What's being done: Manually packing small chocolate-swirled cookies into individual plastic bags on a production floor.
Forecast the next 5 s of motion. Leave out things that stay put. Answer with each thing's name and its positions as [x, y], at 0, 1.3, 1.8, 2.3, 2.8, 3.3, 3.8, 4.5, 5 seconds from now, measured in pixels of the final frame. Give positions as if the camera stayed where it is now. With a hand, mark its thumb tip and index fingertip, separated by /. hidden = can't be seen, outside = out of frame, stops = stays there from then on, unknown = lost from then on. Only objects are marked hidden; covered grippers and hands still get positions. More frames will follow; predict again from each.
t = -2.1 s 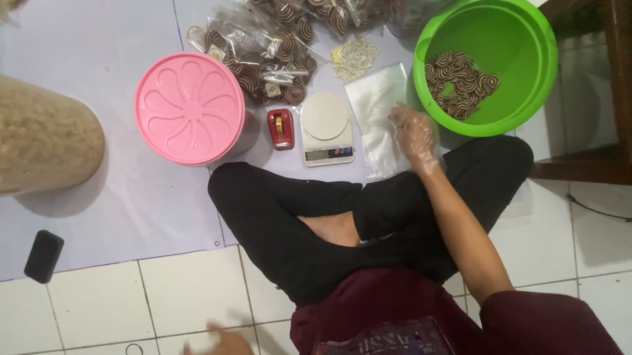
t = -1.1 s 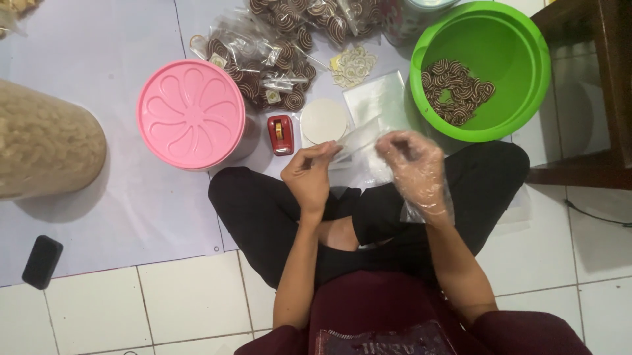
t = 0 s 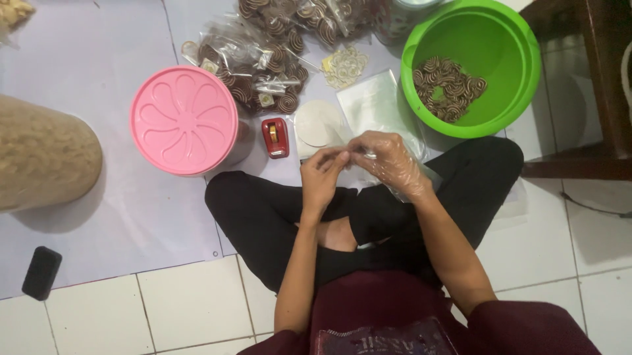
clear plastic bag: [341, 138] [339, 152] [313, 142] [322, 147] [324, 143] [336, 133] [339, 127] [341, 130] [354, 131]
handful of chocolate-swirled cookies: hidden hidden hidden hidden [437, 79] [457, 74] [469, 90] [373, 137] [345, 113]
left hand: [348, 152]/[343, 147] [325, 170]/[337, 150] [305, 137]/[313, 122] [315, 142]/[324, 131] [318, 138]/[327, 128] [323, 124]/[338, 113] [326, 118]/[341, 108] [335, 128]/[342, 110] [336, 131]/[352, 114]
right hand: [345, 157]/[345, 149] [321, 165]/[321, 125] [354, 178]/[348, 169] [425, 105]/[418, 69] [427, 91]/[420, 80] [451, 77]/[444, 65] [459, 99]/[445, 91] [373, 151]/[363, 124] [356, 173]/[355, 113]

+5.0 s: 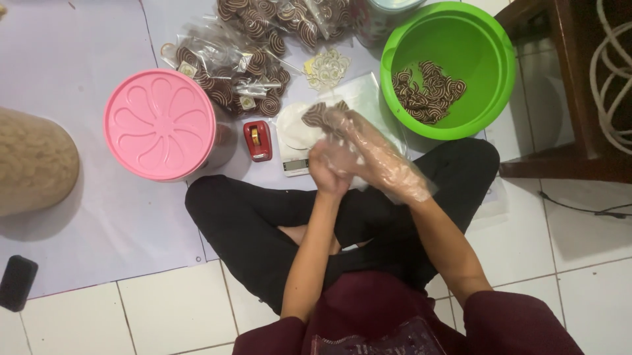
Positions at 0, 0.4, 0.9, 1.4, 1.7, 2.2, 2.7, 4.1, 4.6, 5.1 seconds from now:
clear plastic bag: [334, 133] [338, 148] [347, 141] [348, 143] [352, 145] [350, 146] [350, 145] [350, 139] [349, 144] [345, 148]
handful of chocolate-swirled cookies: [324, 115] [325, 146] [335, 134] [324, 133] [328, 135] [327, 135] [327, 135] hidden hidden hidden
handful of chocolate-swirled cookies: hidden hidden hidden hidden hidden [429, 96] [451, 91] [354, 141] hidden hidden
left hand: [316, 133]/[332, 116] [309, 133]/[318, 108] [317, 133]/[324, 114] [300, 137]/[311, 119] [304, 136]/[315, 117] [300, 137]/[315, 118] [301, 135]/[318, 117] [313, 141]/[324, 123] [307, 142]/[317, 125] [301, 143]/[313, 126]
right hand: [336, 175]/[333, 115] [343, 167]/[329, 142] [373, 148]/[348, 134] [430, 119]/[436, 83] [424, 118]/[424, 97] [422, 116]/[421, 102] [448, 86]/[448, 77] [369, 136]/[363, 126] [466, 97]/[454, 85] [413, 106]/[420, 97]

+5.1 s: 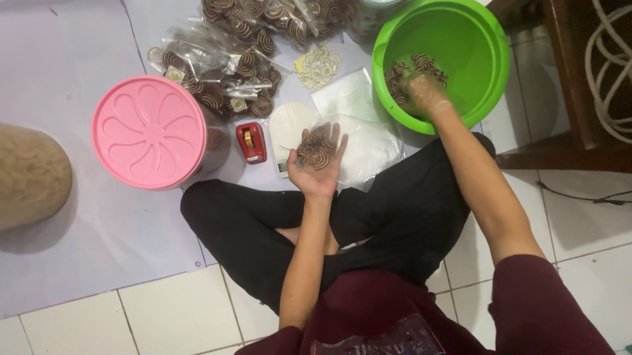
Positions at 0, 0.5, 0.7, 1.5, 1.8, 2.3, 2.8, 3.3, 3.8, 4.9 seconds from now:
clear plastic bag: [338, 151] [338, 151] [337, 151] [339, 142] [336, 144] [333, 141] [332, 139] [337, 144] [336, 145] [338, 140]
handful of chocolate-swirled cookies: hidden [412, 87] [418, 82] [399, 139] [382, 144] [351, 143] hidden hidden hidden hidden
handful of chocolate-swirled cookies: hidden hidden hidden hidden hidden hidden hidden hidden [423, 95] [344, 149]
left hand: [293, 148]/[304, 130] [294, 148]/[306, 128] [292, 148]/[305, 130] [294, 144]/[313, 126] [294, 146]/[310, 126] [307, 154]/[304, 124] [297, 150]/[308, 123] [292, 147]/[305, 123] [291, 148]/[304, 123] [306, 146]/[316, 124]
right hand: [405, 104]/[412, 94] [406, 98]/[408, 96] [406, 92]/[407, 87] [388, 145]/[380, 124] [364, 153]/[363, 127] [346, 158]/[352, 109] [341, 170]/[333, 126] [411, 113]/[418, 92] [414, 111]/[413, 103] [354, 168]/[335, 141]

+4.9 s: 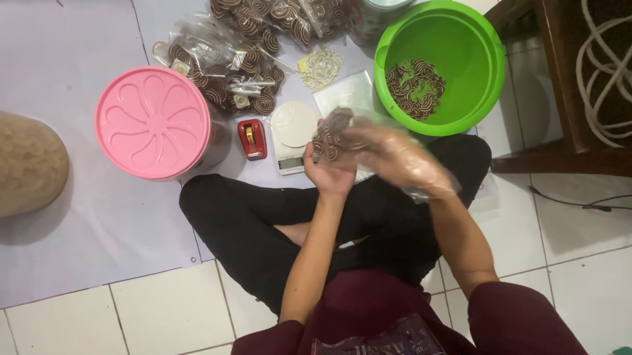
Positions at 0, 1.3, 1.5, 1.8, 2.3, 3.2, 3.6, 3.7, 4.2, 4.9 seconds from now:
clear plastic bag: [341, 138] [351, 141] [343, 138] [331, 137] [301, 120] [300, 119] [296, 118] [294, 113] [311, 151] [330, 163]
left hand: [310, 142]/[319, 121] [341, 146]/[334, 122] [341, 145]/[323, 125] [321, 134]/[311, 121] [250, 161]/[245, 155] [242, 159]/[240, 155] [262, 156]/[263, 150] [276, 150]/[286, 146] [292, 152]/[301, 135] [316, 156]/[319, 142]
right hand: [358, 160]/[341, 132] [362, 137]/[368, 128] [345, 144]/[353, 125] [347, 130]/[338, 121] [314, 112]/[316, 98] [335, 98]/[348, 97] [314, 107]/[315, 103] [305, 117]/[306, 114] [355, 124]/[351, 117] [328, 157]/[336, 151]

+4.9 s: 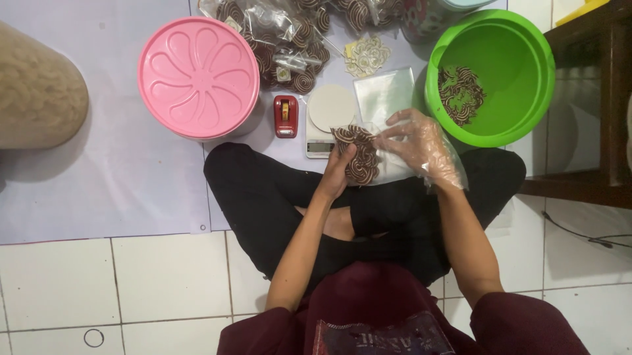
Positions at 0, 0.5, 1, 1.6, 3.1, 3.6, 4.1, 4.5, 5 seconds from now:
clear plastic bag: [361, 154] [360, 152] [347, 140] [336, 105] [334, 105] [338, 106] [365, 141] [350, 144] [347, 142]
left hand: [351, 144]/[355, 131] [350, 138]/[359, 127] [345, 136]/[351, 123] [285, 127]/[277, 121] [260, 133]/[263, 124] [285, 130]/[294, 125] [334, 124]/[356, 123] [330, 127]/[354, 132] [326, 126]/[339, 119]
right hand: [374, 145]/[382, 142] [388, 144]/[392, 137] [432, 157]/[444, 131] [352, 101]/[350, 96] [399, 90]/[405, 93] [363, 99]/[371, 99] [422, 109]/[409, 94] [453, 76]/[448, 63] [466, 80]/[463, 88]

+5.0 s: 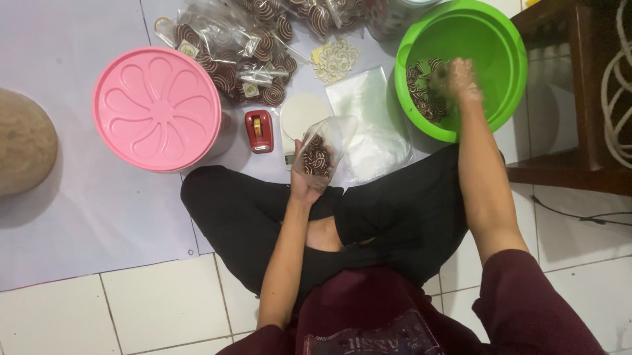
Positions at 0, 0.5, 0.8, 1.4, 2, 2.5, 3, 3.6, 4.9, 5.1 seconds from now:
clear plastic bag: [322, 154] [321, 153] [319, 151] [323, 150] [327, 152] [332, 156] [323, 151] [303, 119] stops
left hand: [297, 142]/[310, 133] [296, 140]/[313, 135] [295, 140]/[313, 134] [296, 141]/[319, 138] [297, 142]/[319, 136] [298, 144]/[324, 142] [289, 143]/[311, 132] [236, 153]/[239, 145] [210, 164]/[222, 151] [212, 163]/[224, 150]
right hand: [436, 76]/[435, 84] [412, 78]/[418, 79] [425, 80]/[430, 76] [446, 87]/[449, 80] [465, 97]/[460, 104] [359, 173]/[342, 154] [341, 204]/[359, 133] [312, 112]/[309, 108] [351, 103]/[367, 97] [351, 103]/[362, 99]

